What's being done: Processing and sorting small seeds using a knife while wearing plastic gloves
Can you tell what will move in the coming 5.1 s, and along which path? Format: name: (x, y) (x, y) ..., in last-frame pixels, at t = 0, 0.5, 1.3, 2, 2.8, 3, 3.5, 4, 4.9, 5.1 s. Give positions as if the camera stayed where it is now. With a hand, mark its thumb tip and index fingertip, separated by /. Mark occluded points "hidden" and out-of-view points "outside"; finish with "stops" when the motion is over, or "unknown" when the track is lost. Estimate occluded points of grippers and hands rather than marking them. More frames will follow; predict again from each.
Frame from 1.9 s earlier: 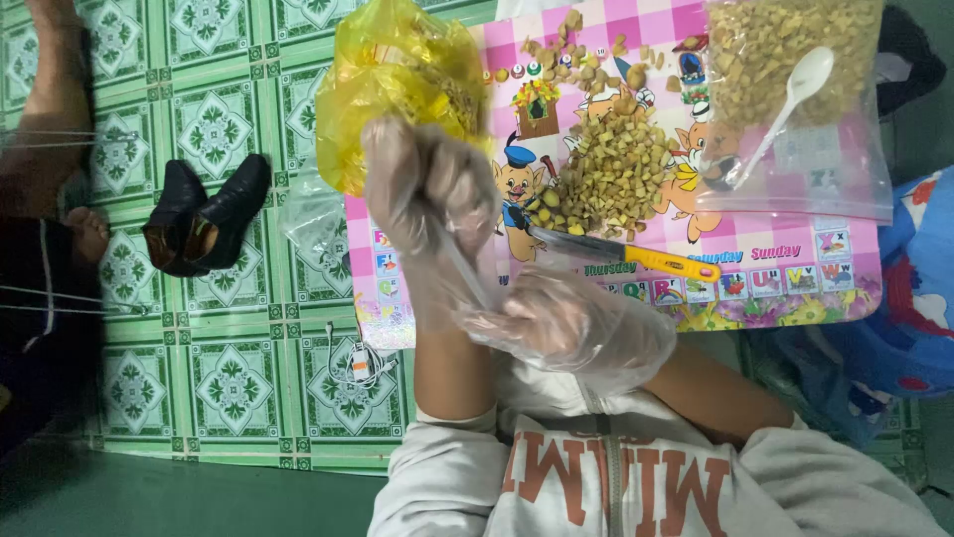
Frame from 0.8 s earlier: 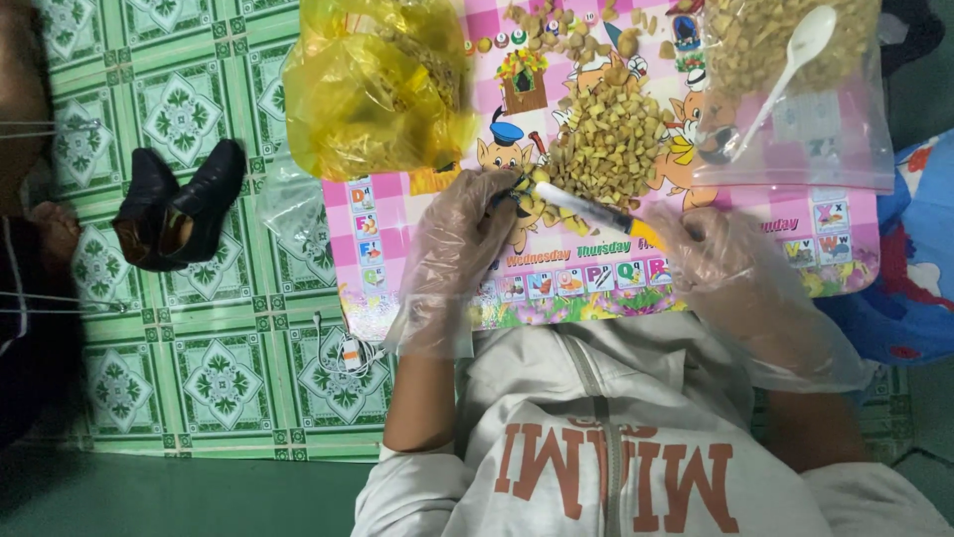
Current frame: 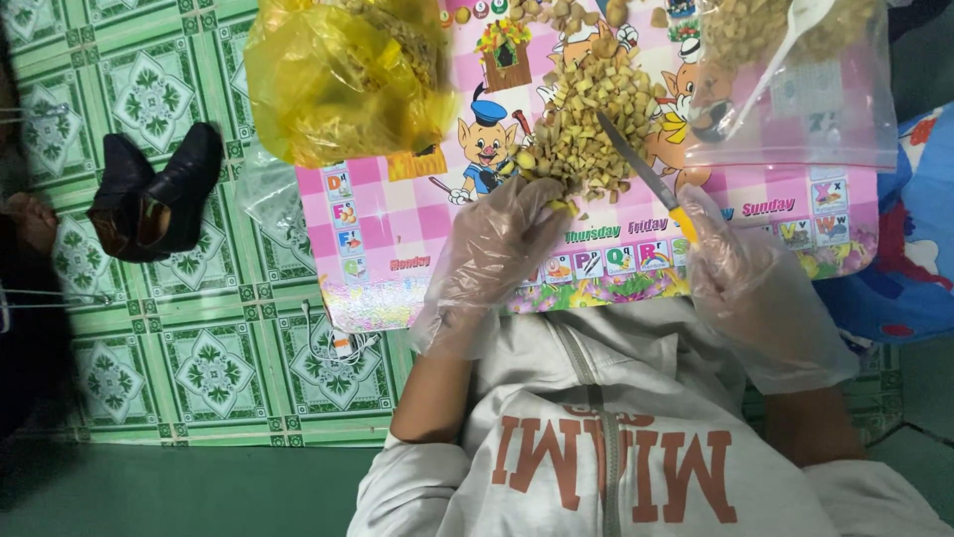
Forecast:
knife with yellow handle: (659, 189) (709, 198) (611, 248) (605, 248) (598, 241) (606, 248) (603, 246) (611, 242) (596, 235) (591, 230)
left hand: (562, 217)/(556, 195) (552, 224)/(547, 212) (541, 228)/(540, 221) (554, 209)/(533, 228) (550, 209)/(538, 220) (551, 213)/(534, 218) (536, 216)/(542, 187) (546, 211)/(547, 186) (546, 209)/(545, 193) (544, 202)/(544, 202)
right hand: (701, 262)/(693, 190) (725, 264)/(722, 188) (653, 333)/(615, 255) (647, 324)/(612, 254) (631, 305)/(603, 243) (650, 333)/(617, 246) (645, 315)/(612, 249) (656, 320)/(630, 243) (624, 294)/(608, 234) (637, 281)/(605, 221)

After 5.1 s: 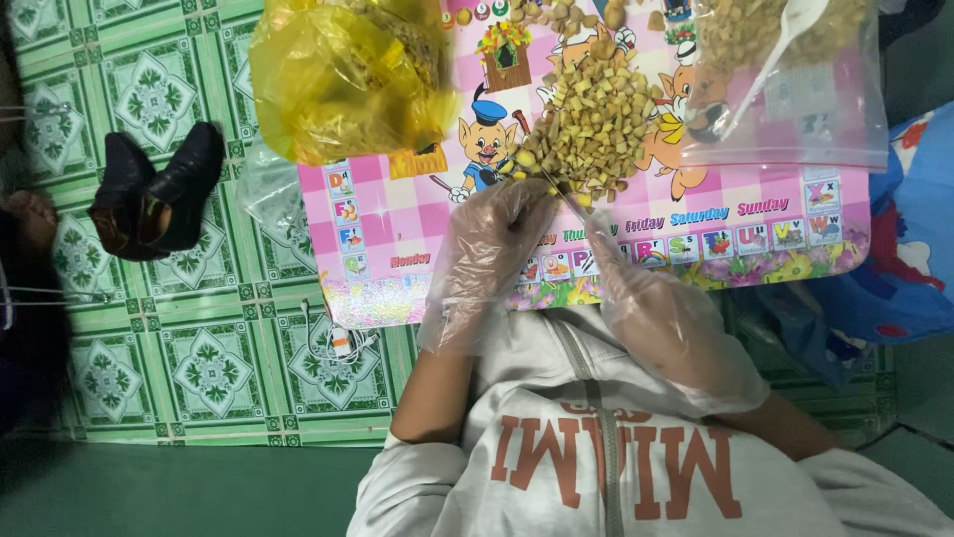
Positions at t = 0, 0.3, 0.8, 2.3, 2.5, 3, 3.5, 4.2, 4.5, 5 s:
knife with yellow handle: (592, 228) (600, 235) (600, 237) (633, 228) (638, 231) (717, 218) (654, 259) (621, 246) (601, 248) (607, 239)
left hand: (546, 199)/(546, 200) (555, 196)/(545, 198) (534, 210)/(537, 207) (552, 205)/(561, 194) (557, 222)/(583, 197) (567, 213)/(587, 183) (561, 227)/(573, 213) (552, 223)/(535, 251) (541, 230)/(549, 216) (556, 222)/(547, 237)
right hand: (636, 280)/(605, 220) (618, 299)/(612, 273) (633, 285)/(613, 247) (660, 260)/(635, 227) (666, 248)/(675, 253) (737, 260)/(723, 213) (725, 327)/(683, 271) (662, 316)/(632, 253) (647, 314)/(612, 255) (648, 303)/(622, 245)

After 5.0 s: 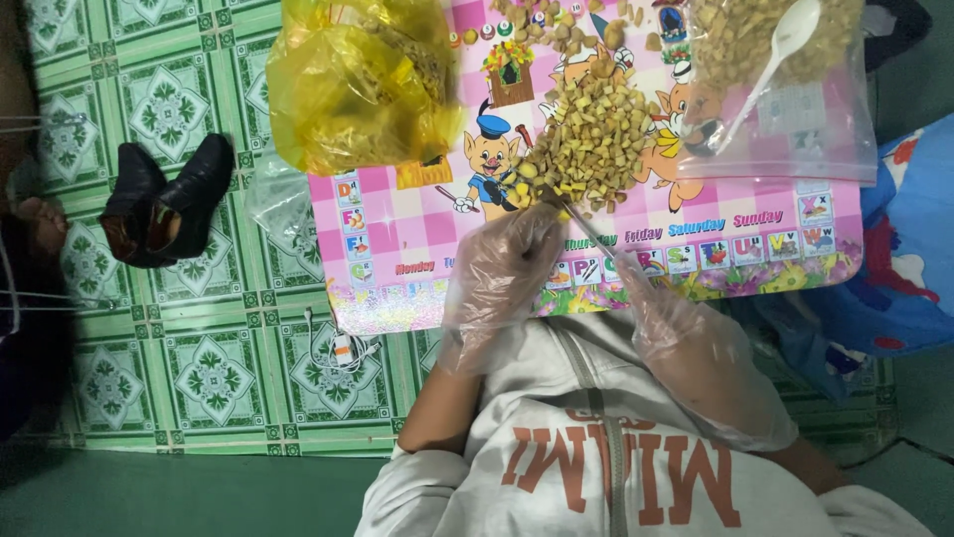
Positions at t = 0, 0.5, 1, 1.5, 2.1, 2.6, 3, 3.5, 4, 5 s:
knife with yellow handle: (608, 249) (608, 255) (612, 257) (621, 258) (624, 255) (614, 249) (631, 243) (616, 246) (634, 244) (647, 243)
left hand: (559, 232)/(551, 245) (550, 233)/(550, 227) (558, 231)/(550, 241) (552, 225)/(547, 231) (551, 229)/(548, 227) (553, 225)/(537, 244) (556, 221)/(548, 234) (536, 246)/(546, 248) (538, 226)/(538, 191) (542, 152)/(522, 172)
right hand: (648, 312)/(623, 255) (656, 314)/(620, 257) (640, 300)/(625, 244) (663, 339)/(619, 255) (665, 299)/(631, 246) (650, 287)/(656, 259) (680, 273)/(645, 246) (668, 292)/(628, 245) (678, 307)/(645, 262) (685, 298)/(653, 251)

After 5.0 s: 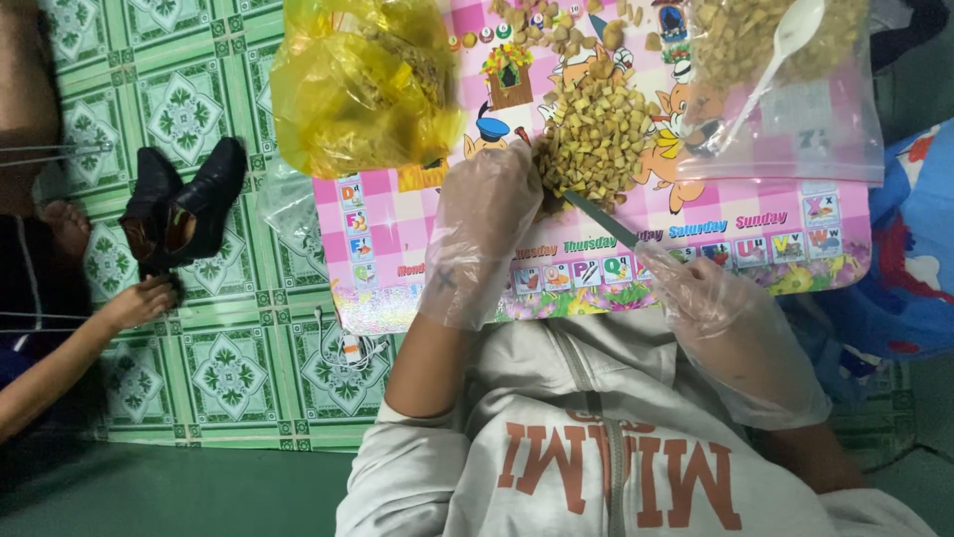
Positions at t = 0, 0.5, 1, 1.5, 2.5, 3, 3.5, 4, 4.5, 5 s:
knife with yellow handle: (638, 245) (628, 246) (565, 255) (551, 246) (552, 246) (518, 232) (513, 227) (505, 218) (557, 249) (572, 255)
left hand: (530, 156)/(512, 176) (515, 226)/(519, 234) (487, 242)/(486, 225) (493, 239)/(486, 220) (498, 231)/(493, 224) (493, 229)/(487, 235) (500, 230)/(492, 234) (508, 230)/(493, 242) (501, 224)/(486, 242) (494, 225)/(490, 224)
right hand: (677, 299)/(643, 252) (671, 301)/(638, 257) (612, 304)/(577, 261) (601, 298)/(559, 244) (589, 286)/(568, 253) (561, 248)/(524, 209) (560, 260)/(525, 204) (556, 242)/(510, 203) (603, 313)/(577, 252) (607, 299)/(584, 251)

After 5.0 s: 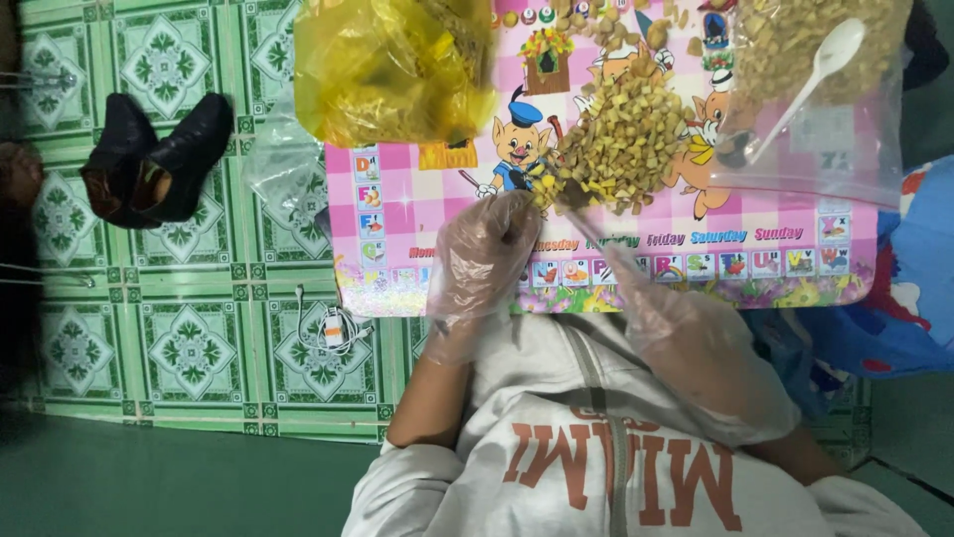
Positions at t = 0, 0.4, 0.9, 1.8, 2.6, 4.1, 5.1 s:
knife with yellow handle: (607, 251) (590, 241) (588, 237) (559, 214) (566, 219) (575, 234) (583, 232)
right hand: (635, 299)/(623, 247) (635, 279)/(639, 286) (632, 299)/(601, 247) (621, 248)/(583, 216) (606, 274)/(585, 212) (587, 286)/(613, 280) (605, 279)/(595, 236)

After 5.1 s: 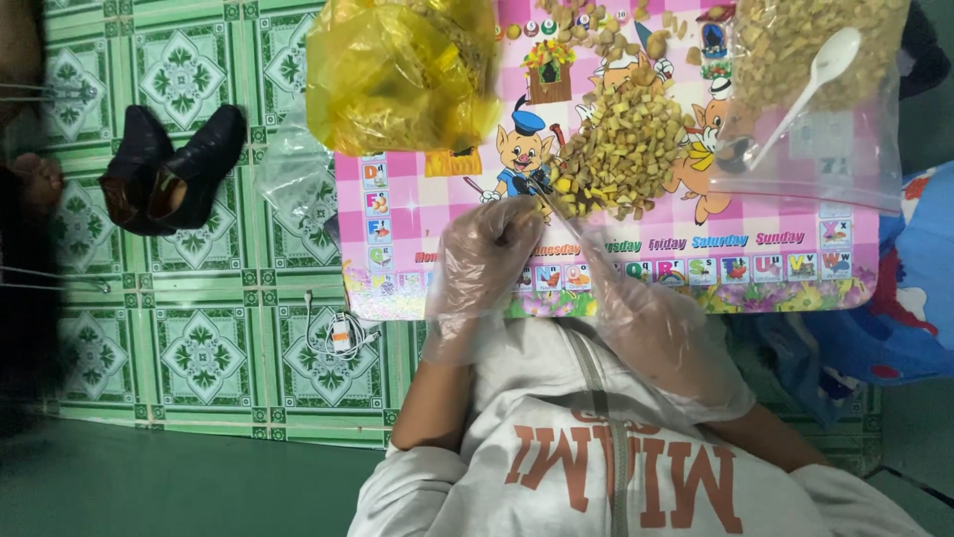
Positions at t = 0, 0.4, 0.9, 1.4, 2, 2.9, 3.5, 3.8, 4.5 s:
knife with yellow handle: (580, 236) (575, 236) (568, 230) (558, 219) (579, 239) (569, 232) (610, 251) (622, 250) (683, 238)
left hand: (537, 221)/(537, 212) (538, 220)/(535, 208) (541, 217)/(535, 211) (541, 210)/(533, 219) (532, 220)/(532, 214) (539, 218)/(533, 221) (557, 218)/(544, 208) (559, 218)/(569, 187) (553, 204)/(560, 175)
right hand: (603, 282)/(592, 240) (609, 296)/(586, 237) (596, 278)/(607, 243) (582, 274)/(574, 231) (612, 286)/(590, 241) (602, 280)/(588, 236) (620, 285)/(615, 246) (633, 281)/(636, 270) (715, 284)/(718, 286)

